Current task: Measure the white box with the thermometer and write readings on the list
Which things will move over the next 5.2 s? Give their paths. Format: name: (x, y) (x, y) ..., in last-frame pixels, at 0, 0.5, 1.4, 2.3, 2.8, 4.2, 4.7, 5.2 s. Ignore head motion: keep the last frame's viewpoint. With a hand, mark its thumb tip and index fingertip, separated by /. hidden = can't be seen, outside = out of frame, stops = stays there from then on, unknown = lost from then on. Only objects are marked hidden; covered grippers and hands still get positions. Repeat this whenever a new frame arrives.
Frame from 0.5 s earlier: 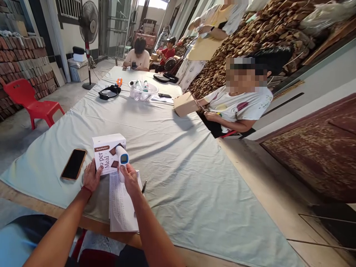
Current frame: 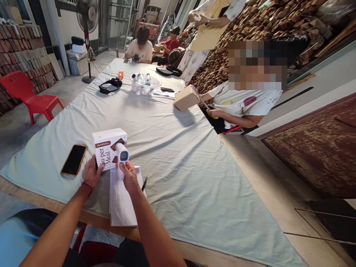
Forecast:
white and blue infrared thermometer: (122, 157) (147, 183) (170, 188) (173, 196) stops
black pen: (143, 188) (143, 188) (143, 188) (162, 184) (148, 197) stops
right hand: (121, 162)/(120, 166) (143, 188)/(141, 185) (168, 191)/(175, 189) (152, 186)/(154, 187) (134, 194)/(135, 195) (133, 194)/(133, 199) stops

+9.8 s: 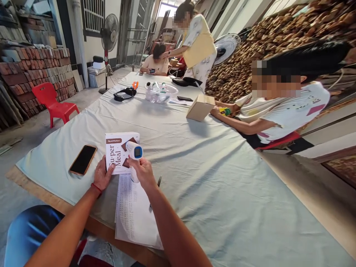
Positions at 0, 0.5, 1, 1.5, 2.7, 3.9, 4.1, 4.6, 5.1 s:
white and blue infrared thermometer: (134, 156) (133, 155) (163, 178) (184, 185) (186, 194) stops
black pen: (156, 191) (156, 191) (156, 191) (156, 191) (162, 208) stops
right hand: (128, 159)/(130, 164) (128, 159)/(130, 164) (156, 180)/(156, 182) (181, 185)/(182, 179) (146, 201)/(146, 204) (146, 202)/(146, 207) stops

